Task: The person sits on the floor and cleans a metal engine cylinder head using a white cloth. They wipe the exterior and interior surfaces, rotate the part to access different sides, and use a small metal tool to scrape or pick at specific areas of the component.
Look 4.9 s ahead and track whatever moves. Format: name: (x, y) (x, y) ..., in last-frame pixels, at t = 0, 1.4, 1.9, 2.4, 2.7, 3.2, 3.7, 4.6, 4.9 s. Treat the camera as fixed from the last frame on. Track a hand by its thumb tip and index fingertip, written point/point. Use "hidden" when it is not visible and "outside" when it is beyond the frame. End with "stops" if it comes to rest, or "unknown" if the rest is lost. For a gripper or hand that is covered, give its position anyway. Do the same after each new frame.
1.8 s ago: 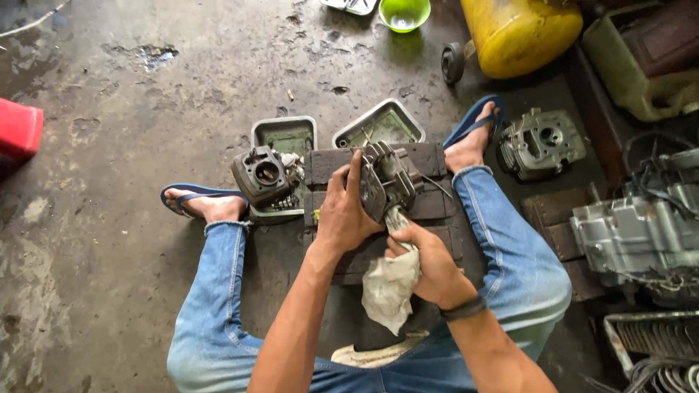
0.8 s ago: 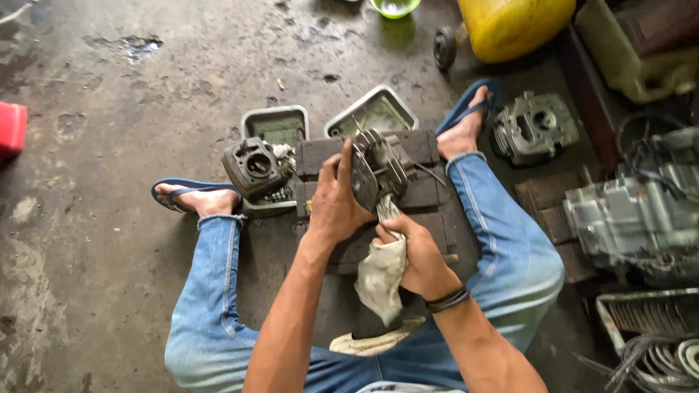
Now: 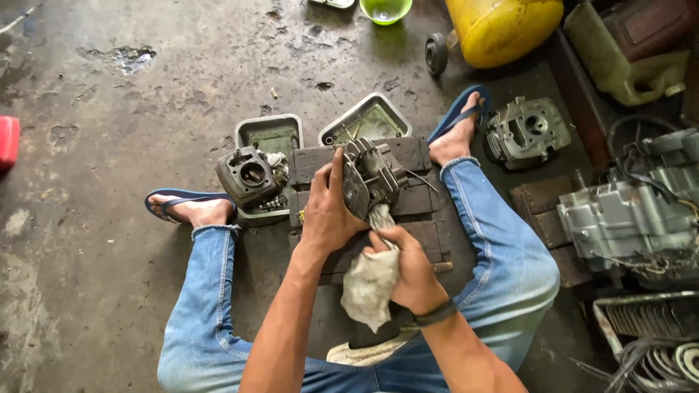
finned metal cylinder head: (370, 178) (373, 147) (376, 138) (373, 138) (374, 139) (375, 141) (375, 145) stops
stained white cloth: (371, 278) (418, 253) (425, 222) (385, 145) (380, 148) (381, 155) (376, 162) (378, 173) (383, 174)
left hand: (368, 224)/(338, 150) (376, 178)/(357, 111) (373, 160)/(362, 110) (371, 167)/(361, 109) (370, 169)/(363, 110) (367, 175)/(364, 113) (366, 179)/(361, 115) (368, 182)/(363, 114) (370, 183)/(367, 116)
right hand: (381, 227)/(385, 240) (405, 244)/(412, 209) (407, 209)/(420, 193) (401, 174)/(388, 156) (398, 157)/(382, 150) (402, 168)/(384, 157) (405, 178)/(384, 164) (390, 191)/(384, 167) (388, 194)/(388, 173)

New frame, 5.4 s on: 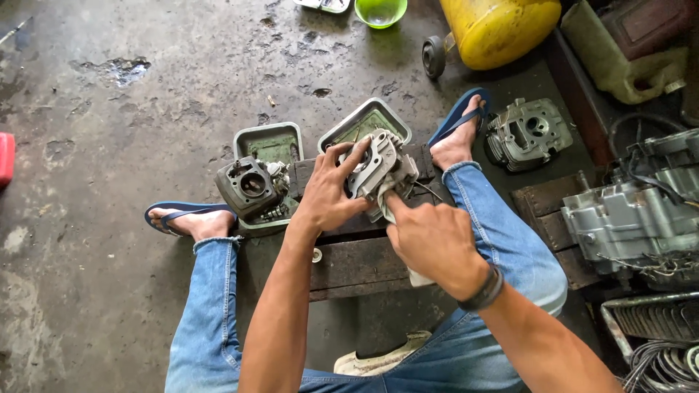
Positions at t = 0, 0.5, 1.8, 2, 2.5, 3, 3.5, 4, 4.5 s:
finned metal cylinder head: (381, 168) (380, 170) (381, 175) (383, 177) (385, 183) (381, 181) (383, 185) (373, 191) (370, 224)
stained white cloth: (388, 201) (387, 204) (416, 275) (416, 279) (420, 285) (415, 279) (414, 298) (439, 297) (437, 276)
left hand: (373, 206)/(369, 137) (373, 208)/(370, 138) (380, 212)/(371, 144) (382, 213)/(374, 146) (381, 220)/(382, 153) (378, 220)/(376, 151) (375, 225)/(376, 158) (378, 219)/(348, 155) (358, 253)/(337, 198)
right hand: (396, 226)/(388, 197) (391, 226)/(390, 204) (398, 235)/(392, 219) (397, 234)/(389, 214) (413, 235)/(395, 215) (399, 249)/(385, 221) (412, 269)/(396, 237) (455, 262)/(452, 259) (451, 252)/(450, 217)

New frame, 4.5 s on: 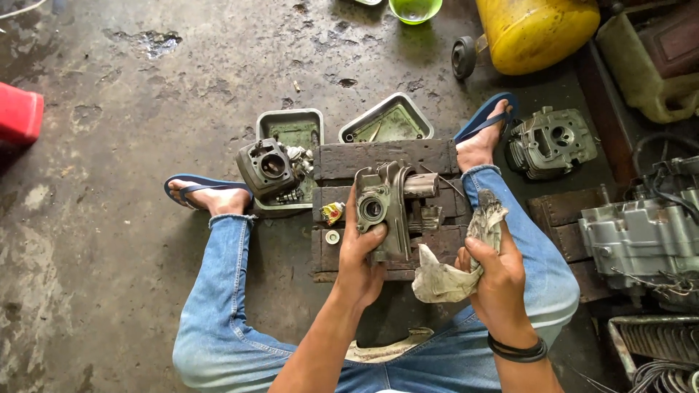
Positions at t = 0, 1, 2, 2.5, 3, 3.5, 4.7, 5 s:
finned metal cylinder head: (395, 210) (405, 229) (396, 231) (399, 232) (402, 229) (401, 222) (396, 182) (395, 184)
stained white cloth: (457, 267) (444, 279) (434, 278) (435, 285) (455, 229) (454, 225) (401, 277) (400, 281)
left hand: (382, 236)/(363, 182) (403, 289)/(374, 213) (395, 280)/(361, 223) (418, 295)/(353, 219) (428, 280)/(358, 214) (437, 269)/(355, 208) (386, 219)/(399, 159) (385, 224)/(399, 161)
right hand: (473, 244)/(474, 211) (449, 257)/(445, 217) (433, 250)/(435, 212) (445, 251)/(446, 211) (441, 246)/(436, 214) (438, 234)/(443, 201) (405, 229)/(400, 227) (405, 235)/(407, 232)

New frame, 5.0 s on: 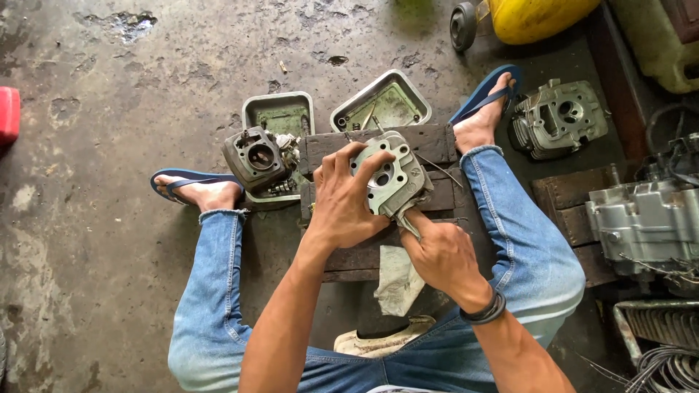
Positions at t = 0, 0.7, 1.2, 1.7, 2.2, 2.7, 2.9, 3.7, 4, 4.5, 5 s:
finned metal cylinder head: (389, 176) (389, 177) (389, 179) (392, 179) (391, 179) (393, 183) (389, 183) (388, 185) (381, 180) (344, 212) (341, 225)
stained white cloth: (398, 278) (402, 276) (401, 275) (402, 278) (402, 278) (396, 288) (396, 284) (414, 292) (442, 278) (406, 229) (405, 193)
left hand: (380, 219)/(393, 151) (380, 221)/(391, 158) (381, 222)/(391, 160) (382, 223)/(395, 164) (382, 223)/(396, 165) (378, 226)/(394, 167) (379, 226)/(394, 167) (380, 227)/(392, 170) (374, 223)/(379, 163) (356, 246)/(303, 187) (362, 264)/(304, 210)
right hand: (402, 230)/(404, 226) (413, 236)/(405, 223) (415, 237)/(401, 224) (419, 244)/(407, 226) (424, 249)/(408, 229) (410, 249)/(390, 238) (402, 251)/(391, 237) (410, 252)/(397, 237) (445, 247)/(442, 220) (420, 192)/(427, 185) (422, 157)/(424, 132)

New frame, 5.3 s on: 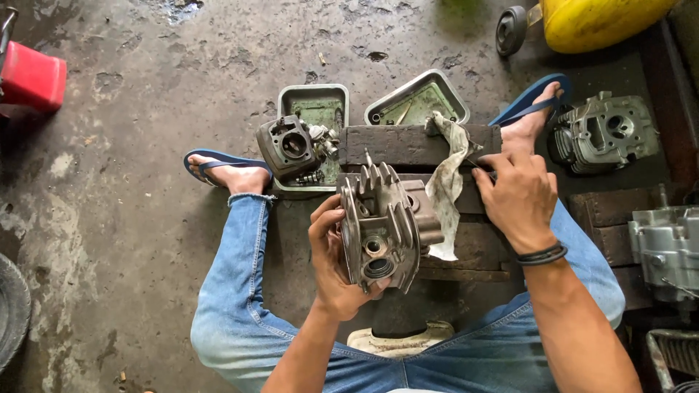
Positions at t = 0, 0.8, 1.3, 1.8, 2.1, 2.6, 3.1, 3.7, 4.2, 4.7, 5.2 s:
finned metal cylinder head: (387, 227) (412, 230) (424, 218) (413, 222) (419, 224) stops
thin metal pick: (474, 164) (561, 190) (468, 243) (454, 293) (464, 285) (448, 276) (447, 272) (445, 271) stops
left hand: (403, 283)/(347, 211) (408, 273)/(364, 192) (422, 244)/(384, 184) (408, 258)/(412, 233) (420, 259)/(380, 211) (428, 265)/(404, 215) (427, 266)/(403, 215) (429, 265)/(383, 214) (425, 266)/(383, 215) (428, 270)/(388, 218) (428, 271)/(381, 217)
right hand: (475, 173)/(483, 162) (549, 183)/(551, 176) (486, 262)/(478, 251) (426, 309)/(437, 261) (449, 288)/(448, 275) (429, 277)/(433, 261) (427, 272)/(429, 258) (425, 271)/(427, 260) stops

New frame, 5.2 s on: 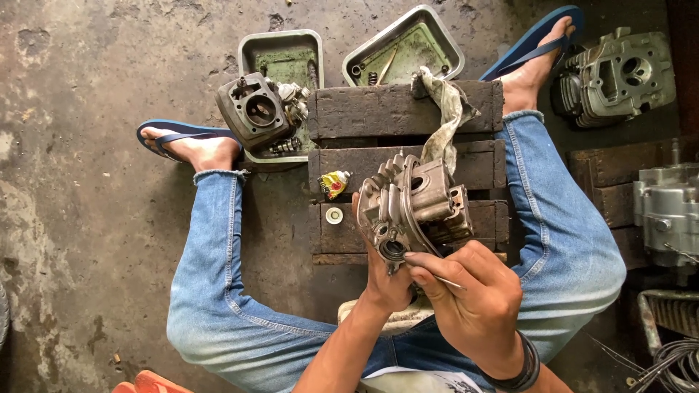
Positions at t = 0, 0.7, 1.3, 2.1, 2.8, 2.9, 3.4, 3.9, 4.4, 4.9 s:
finned metal cylinder head: (413, 209) (414, 209) (412, 207) (411, 208) (412, 205) (412, 205) (412, 207) (412, 206) (410, 207) (387, 204)
thin metal pick: (433, 274) (432, 276) (434, 276) (430, 285) (430, 288) (428, 285) (436, 298) (428, 292) (520, 181) (481, 134)
left hand: (419, 266)/(363, 200) (416, 263)/(361, 199) (416, 259)/(363, 199) (412, 257)/(362, 195) (412, 249)/(362, 196) (412, 250)/(364, 195) (415, 257)/(360, 197) (408, 259)/(359, 202) (415, 252)/(363, 197) (381, 245)/(377, 212)
right hand: (412, 270)/(412, 256) (410, 271)/(410, 259) (411, 272)/(411, 259) (406, 279)/(406, 264) (405, 283)/(405, 268) (405, 276)/(405, 261) (411, 292)/(411, 276) (405, 283)/(404, 267) (510, 206)/(519, 201) (465, 159)/(476, 135)

